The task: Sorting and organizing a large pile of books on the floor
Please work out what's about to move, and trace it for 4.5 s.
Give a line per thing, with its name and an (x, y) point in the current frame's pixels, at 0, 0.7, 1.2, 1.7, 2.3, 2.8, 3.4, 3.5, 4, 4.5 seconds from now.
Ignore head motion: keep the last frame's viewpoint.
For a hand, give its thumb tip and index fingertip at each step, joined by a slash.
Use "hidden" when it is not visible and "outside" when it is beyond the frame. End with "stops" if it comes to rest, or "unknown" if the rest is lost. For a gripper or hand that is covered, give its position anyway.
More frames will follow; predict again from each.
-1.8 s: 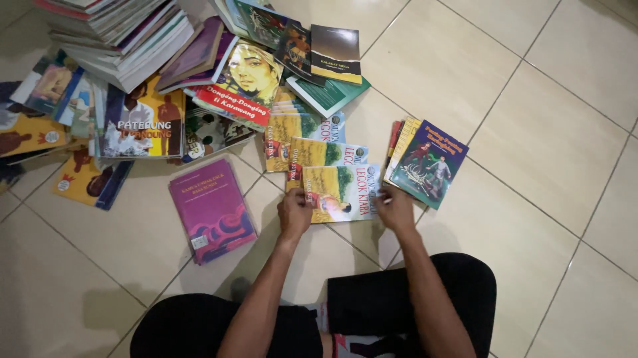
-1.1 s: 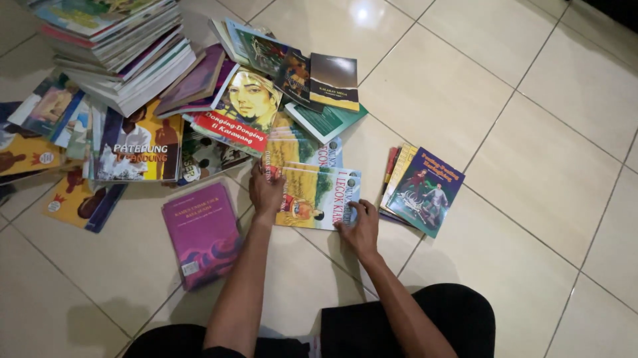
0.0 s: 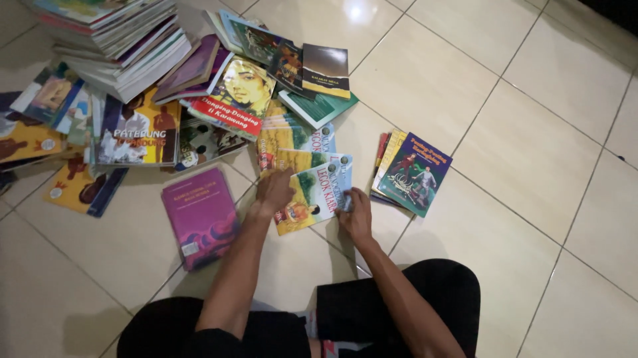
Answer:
small fanned stack of books with blue-green top cover: (412, 173) (412, 173) (412, 173) (412, 173) (431, 171) (460, 149) (449, 147) stops
Legok Kiara paperback: (306, 199) (307, 172) (385, 140) (313, 175) (339, 203) (350, 192) (359, 179) stops
Legok Kiara paperback: hidden hidden (285, 172) (285, 172) (285, 172) (285, 172) (285, 172) (285, 172) (276, 167) (306, 178)
left hand: (294, 193)/(291, 175) (292, 183)/(288, 180) (294, 188)/(293, 181) (302, 190)/(298, 184) (324, 213)/(321, 205) (335, 206)/(331, 194) (344, 198)/(339, 188) (345, 200)/(336, 185) (268, 178)/(247, 144) (284, 173)/(281, 160)
right hand: (334, 211)/(345, 192) (326, 198)/(328, 188) (397, 172)/(402, 162) (341, 197)/(344, 185) (391, 191)/(381, 173) (419, 171)/(416, 156) (370, 197)/(385, 172) (365, 199)/(378, 172) (345, 204)/(362, 179) (335, 205)/(350, 183)

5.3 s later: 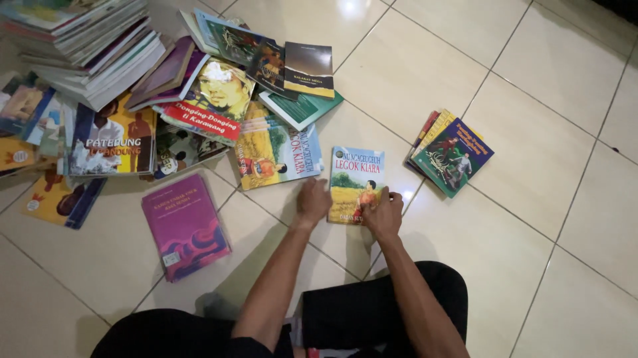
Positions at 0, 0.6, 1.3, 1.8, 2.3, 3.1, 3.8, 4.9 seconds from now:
Legok Kiara paperback: (356, 186) (379, 194) (379, 194) hidden hidden hidden hidden hidden
Legok Kiara paperback: (279, 156) (294, 176) (351, 184) (357, 195) (368, 200) hidden hidden hidden
Legok Kiara paperback: hidden hidden (286, 168) (286, 168) (296, 170) (364, 189) (374, 193) hidden
Legok Kiara paperback: hidden hidden hidden hidden hidden (290, 167) (289, 167) (349, 185)
left hand: (325, 193)/(323, 180) (285, 174)/(277, 148) (331, 195)/(325, 174) (335, 207)/(328, 189) (286, 176)/(272, 146) (344, 194)/(333, 175) (317, 185)/(313, 172) (319, 178)/(317, 161)
right hand: (363, 206)/(385, 187) (374, 206)/(386, 192) (365, 213)/(377, 192) (372, 217)/(387, 201) (372, 218)/(382, 200) (362, 204)/(384, 186) (357, 202)/(375, 180) (346, 186)/(360, 161)

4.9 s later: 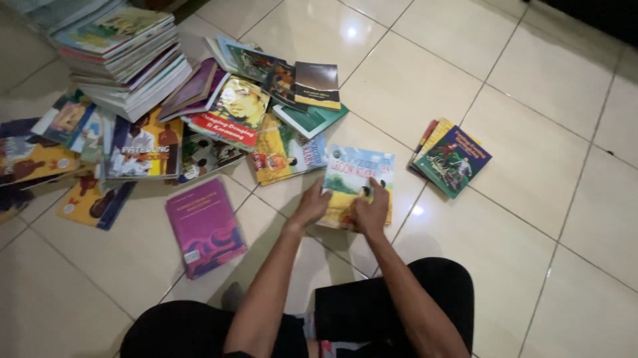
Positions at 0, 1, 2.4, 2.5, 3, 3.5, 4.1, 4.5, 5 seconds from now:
thick bundle of Legok Kiara paperbacks: (287, 149) (288, 180) (300, 195) (301, 193) (293, 203) (294, 206) (294, 207) (303, 208) (292, 205)
left hand: (330, 194)/(328, 179) (276, 145)/(262, 122) (287, 217)/(262, 183) (284, 218)/(267, 185) (288, 220)/(270, 188) (292, 224)/(267, 184) (292, 228)/(271, 194) (292, 228)/(272, 197) (284, 232)/(269, 186)
right hand: (357, 202)/(370, 179) (305, 204)/(324, 179) (317, 203)/(332, 188) (320, 204)/(329, 189) (303, 214)/(309, 174) (305, 221)/(307, 180) (301, 229)/(296, 184) (315, 227)/(340, 183) (299, 220)/(289, 209)

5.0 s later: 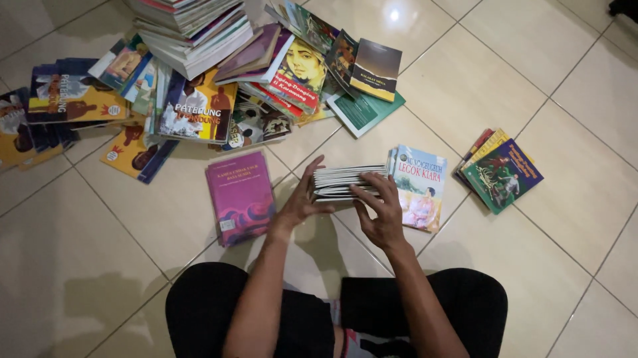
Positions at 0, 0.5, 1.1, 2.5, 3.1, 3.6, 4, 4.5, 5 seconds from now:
thick bundle of Legok Kiara paperbacks: (350, 183) (349, 184) (345, 185) (343, 189) (343, 187) (337, 187) (338, 191) (340, 191) (346, 190)
Legok Kiara paperback: hidden hidden hidden hidden (343, 195) (453, 167) (412, 192) stops
left hand: (334, 208)/(319, 158) (320, 190)/(324, 160) (318, 191)/(320, 165) (308, 191)/(317, 175) (309, 187)/(318, 173) (303, 188)/(314, 175) (303, 190)/(314, 178) (303, 190)/(313, 175) (314, 199)/(296, 159)
right hand: (354, 199)/(349, 187) (355, 207)/(350, 189) (364, 208)/(365, 191) (433, 176)/(444, 165) (375, 196)/(370, 193) (508, 156)/(513, 150) (434, 172)/(440, 154) (358, 228)/(372, 169) (353, 220)/(367, 178)

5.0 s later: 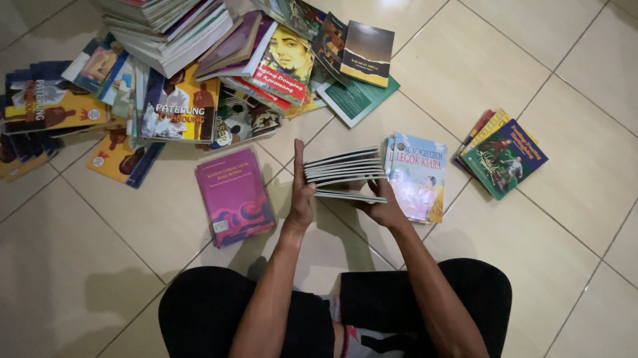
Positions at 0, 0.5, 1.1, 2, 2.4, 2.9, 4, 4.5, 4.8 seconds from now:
thick bundle of Legok Kiara paperbacks: (345, 174) (354, 177) (408, 179) (414, 174) (401, 174) (386, 184) (381, 174) (391, 181) (389, 177)
left hand: (312, 184)/(293, 142) (343, 187)/(325, 167) (394, 193)/(373, 176) (396, 192)/(375, 176) (380, 208)/(363, 154) (370, 210)/(354, 160) (377, 182)/(356, 165) (380, 178)/(359, 167) (368, 182)/(357, 169)
right hand: (351, 205)/(366, 161) (361, 187)/(370, 175) (404, 191)/(430, 181) (400, 196)/(421, 180) (389, 209)/(411, 165) (336, 203)/(351, 157) (382, 200)/(390, 190) (395, 188)/(407, 188) (394, 186)/(408, 190)

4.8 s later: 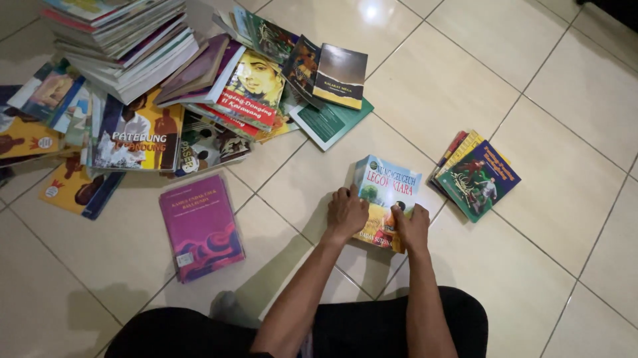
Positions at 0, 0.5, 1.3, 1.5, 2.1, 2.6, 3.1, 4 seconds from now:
thick bundle of Legok Kiara paperbacks: (385, 204) (399, 205) stops
thin bunch of Legok Kiara paperbacks: (280, 125) (280, 125) (312, 108) (308, 116) (323, 233) (313, 237) (323, 265) (451, 221)
left hand: (364, 202)/(352, 188) (303, 145)/(285, 131) (288, 120)/(275, 131) (299, 141)/(291, 149) (300, 227)/(293, 224) (297, 216)/(280, 207) (293, 222)/(284, 211) (364, 192)/(362, 196)
right hand: (391, 207)/(406, 210) (417, 204)/(427, 204) (423, 204)/(431, 202) (417, 202)/(424, 200) (400, 203)/(417, 193) (321, 236)/(331, 215) (336, 221)/(344, 206) (423, 207)/(432, 204)

